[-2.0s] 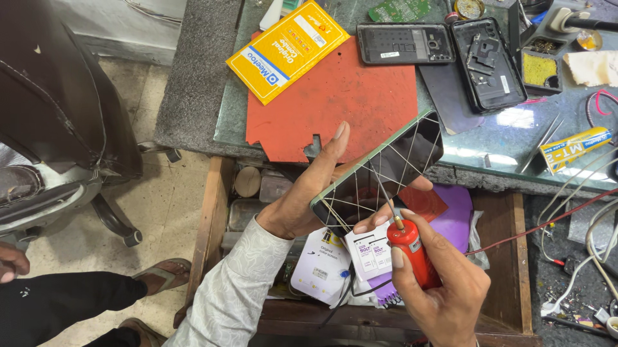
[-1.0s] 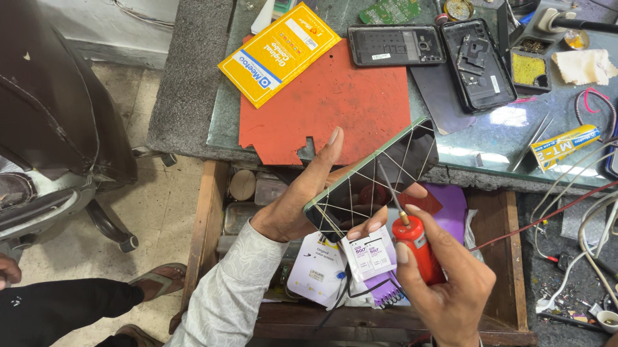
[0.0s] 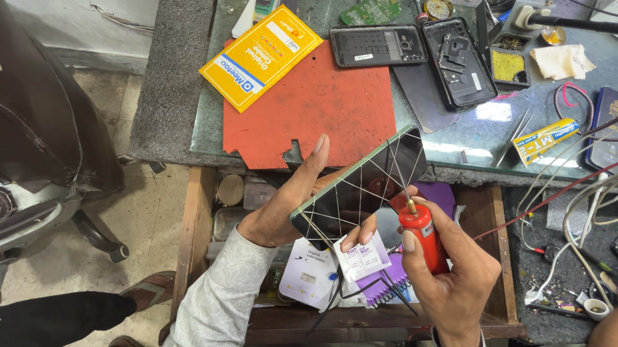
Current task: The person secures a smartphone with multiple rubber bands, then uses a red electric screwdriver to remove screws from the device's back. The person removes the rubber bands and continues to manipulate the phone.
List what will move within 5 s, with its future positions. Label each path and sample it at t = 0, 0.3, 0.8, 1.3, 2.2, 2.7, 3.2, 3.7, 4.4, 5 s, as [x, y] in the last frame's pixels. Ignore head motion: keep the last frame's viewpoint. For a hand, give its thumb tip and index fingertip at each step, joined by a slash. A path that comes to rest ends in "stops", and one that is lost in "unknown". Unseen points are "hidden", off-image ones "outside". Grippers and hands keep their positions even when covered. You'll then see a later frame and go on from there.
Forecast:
light green smartphone: [359, 187] [359, 188] [359, 190] [358, 192] [366, 180] [359, 178] [358, 175] [358, 178] [374, 194] [429, 201]
red electric screwdriver: [423, 239] [429, 236] [440, 233] [432, 237] [430, 234] [396, 241] [401, 240] [403, 241] [445, 235] [523, 221]
tan rubber band: [315, 228] [314, 229] [314, 230] [312, 231] [352, 237] hidden hidden hidden hidden hidden
left hand: [315, 142]/[396, 170] [315, 141]/[399, 175] [314, 143]/[396, 169] [315, 143]/[396, 170] [369, 178]/[405, 165] [377, 174]/[385, 134] [376, 173]/[384, 133] [378, 176]/[386, 135] [372, 188]/[380, 156] [396, 202]/[415, 176]
right hand: [409, 231]/[423, 200] [416, 228]/[429, 197] [425, 222]/[441, 193] [416, 228]/[430, 195] [418, 228]/[435, 197] [383, 236]/[397, 209] [387, 235]/[401, 210] [390, 237]/[403, 211] [409, 224]/[439, 208] [490, 202]/[528, 183]

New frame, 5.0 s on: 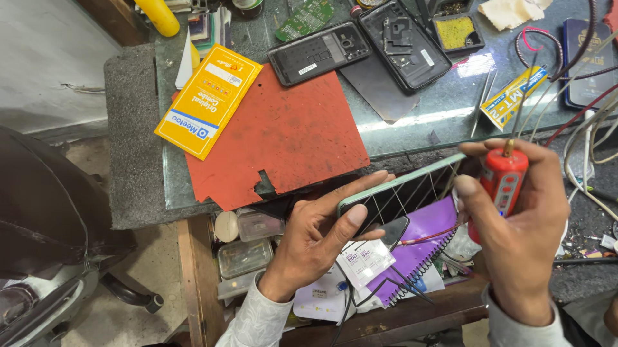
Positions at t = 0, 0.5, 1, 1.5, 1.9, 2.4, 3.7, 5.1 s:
light green smartphone: [401, 195] [382, 169] [378, 168] [381, 170] [382, 172] [383, 175] [332, 219] [312, 214]
red electric screwdriver: [499, 190] [405, 260] [403, 259] [412, 255] [430, 246] [452, 232] [370, 315] [425, 284]
tan rubber band: hidden hidden hidden hidden hidden hidden [328, 280] [297, 276]
left hand: [363, 208]/[381, 174] [344, 197]/[357, 153] [344, 197]/[355, 151] [345, 197]/[357, 156] [343, 199]/[357, 158] [341, 199]/[357, 162] [288, 165]/[340, 132] [278, 178]/[333, 139]
right hand: [462, 179]/[495, 150] [393, 258]/[397, 214] [388, 261]/[395, 217] [396, 255]/[402, 212] [415, 243]/[424, 201] [439, 228]/[450, 190] [350, 316]/[367, 277] [410, 285]/[406, 243]

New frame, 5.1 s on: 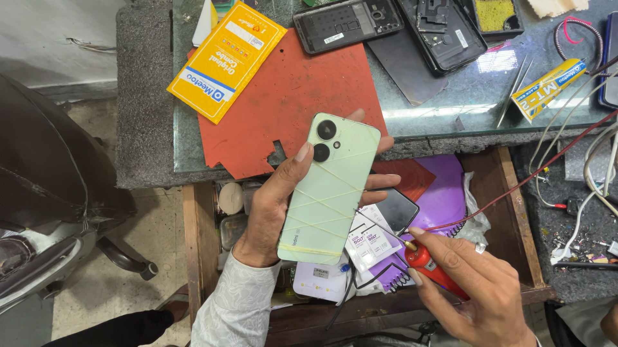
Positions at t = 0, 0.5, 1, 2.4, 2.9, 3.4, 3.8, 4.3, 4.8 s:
light green smartphone: [329, 189] [322, 184] [251, 164] [302, 174] [275, 168] [349, 215] [351, 214] [356, 227] [355, 178]
red electric screwdriver: [436, 272] [435, 273] [439, 214] [456, 266] stops
tan rubber band: [309, 251] [309, 247] hidden [328, 236] [364, 205] [402, 173] [408, 189] [416, 210] [456, 162]
left hand: [300, 146]/[357, 114] [285, 142]/[341, 108] [194, 125]/[250, 92] [247, 126]/[308, 98] [215, 124]/[272, 93] [354, 179]/[368, 143] [359, 172]/[365, 149] [369, 192]/[377, 157] [365, 174]/[354, 160]
right hand: [417, 273]/[419, 230] [418, 275]/[420, 228] [419, 222]/[424, 192] [346, 244]/[341, 225] [355, 263]/[348, 250] [398, 168]/[393, 149] [406, 180]/[380, 158] [474, 210]/[455, 221] [444, 186]/[452, 121]

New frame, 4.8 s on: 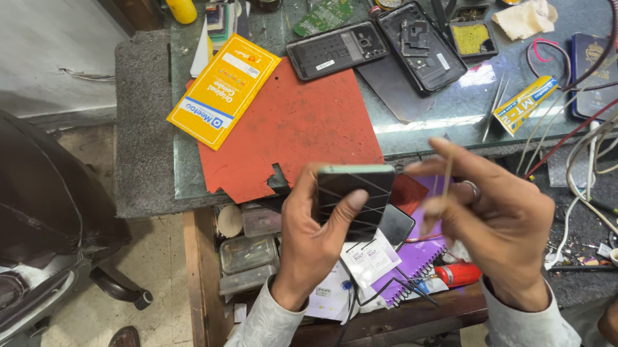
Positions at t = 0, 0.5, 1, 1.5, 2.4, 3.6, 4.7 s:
light green smartphone: [353, 198] [373, 202] [375, 203] [370, 223] [270, 215] [296, 258] [181, 275]
tan rubber band: [447, 178] [407, 196] [406, 198] [381, 205] [378, 199] [287, 225] hidden
left hand: [363, 193]/[351, 180] [379, 210]/[369, 198] [382, 214]/[372, 200] [374, 225]/[365, 219] [214, 221]/[215, 200] [327, 278]/[326, 268] [181, 277]/[170, 248]
right hand: [438, 202]/[440, 141] [400, 214]/[403, 185] [406, 213]/[407, 187] [384, 240]/[379, 202] [521, 188]/[369, 172] [359, 304]/[330, 243] [299, 292]/[270, 297]

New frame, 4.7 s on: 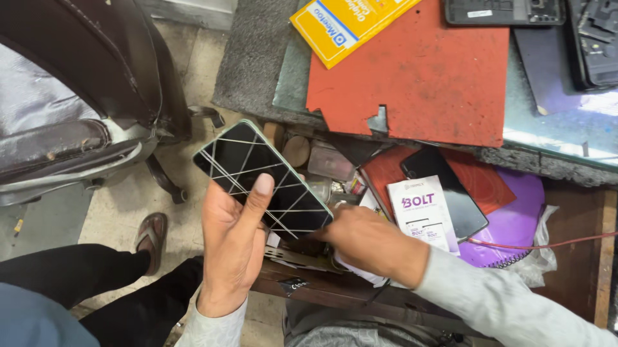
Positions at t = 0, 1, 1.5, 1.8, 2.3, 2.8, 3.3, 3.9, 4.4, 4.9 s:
light green smartphone: [263, 180] [247, 192] [253, 208] [344, 245] [325, 260] [330, 233] [252, 243] [219, 235] [220, 238] [226, 238]
tan rubber band: hidden hidden hidden [379, 209] [530, 199] hidden hidden hidden hidden hidden
clear plastic box: [317, 191] [317, 191] [317, 191] [317, 191] [317, 191] [317, 191] [317, 191] [316, 165] [310, 175] [310, 175]
flat white product box: [370, 212] [370, 212] [363, 250] [388, 244] [388, 244] [388, 244] [372, 251] [367, 223] stops
left hand: [264, 181]/[258, 151] [254, 186]/[247, 166] [243, 200]/[252, 178] [350, 226]/[359, 205] [324, 255]/[334, 241] [343, 218]/[347, 204] [243, 219]/[258, 195] [202, 219]/[218, 210] [200, 221]/[216, 210] [208, 224]/[223, 211]
right hand: [342, 244]/[312, 237] [286, 253]/[287, 239] [348, 222]/[342, 209] [389, 227]/[391, 215] [616, 170]/outside [511, 209]/[511, 194] [366, 219]/[355, 204] [323, 177]/[331, 143] [295, 243]/[300, 245] [288, 243]/[288, 239]

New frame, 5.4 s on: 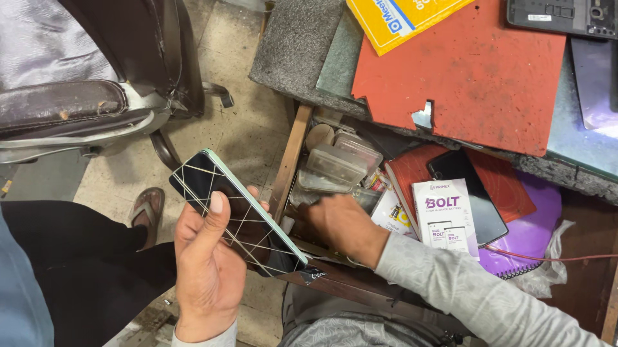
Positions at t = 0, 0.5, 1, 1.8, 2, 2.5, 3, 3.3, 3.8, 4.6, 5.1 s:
light green smartphone: [238, 212] [245, 210] [247, 208] [244, 211] [241, 214] [238, 217] [238, 218] [237, 219] [241, 219] [246, 225] [236, 223]
flat white product box: [392, 216] [392, 216] [385, 253] [391, 218] stops
left hand: [216, 198]/[230, 182] [223, 194]/[237, 183] [226, 192]/[239, 179] [221, 197]/[235, 183] [218, 200]/[230, 185] [214, 203]/[227, 187] [216, 205]/[232, 189] [217, 205]/[229, 188] [220, 205]/[237, 189] [226, 210]/[240, 193] [216, 208]/[232, 193]
right hand: [315, 226]/[322, 226] [301, 231]/[309, 234] [331, 225]/[329, 216] [301, 216]/[311, 208] [301, 214]/[311, 209] [323, 215]/[310, 202] [310, 218]/[311, 212] [305, 225]/[311, 221] [321, 210]/[305, 204] [312, 229]/[319, 227] [310, 230]/[327, 235]

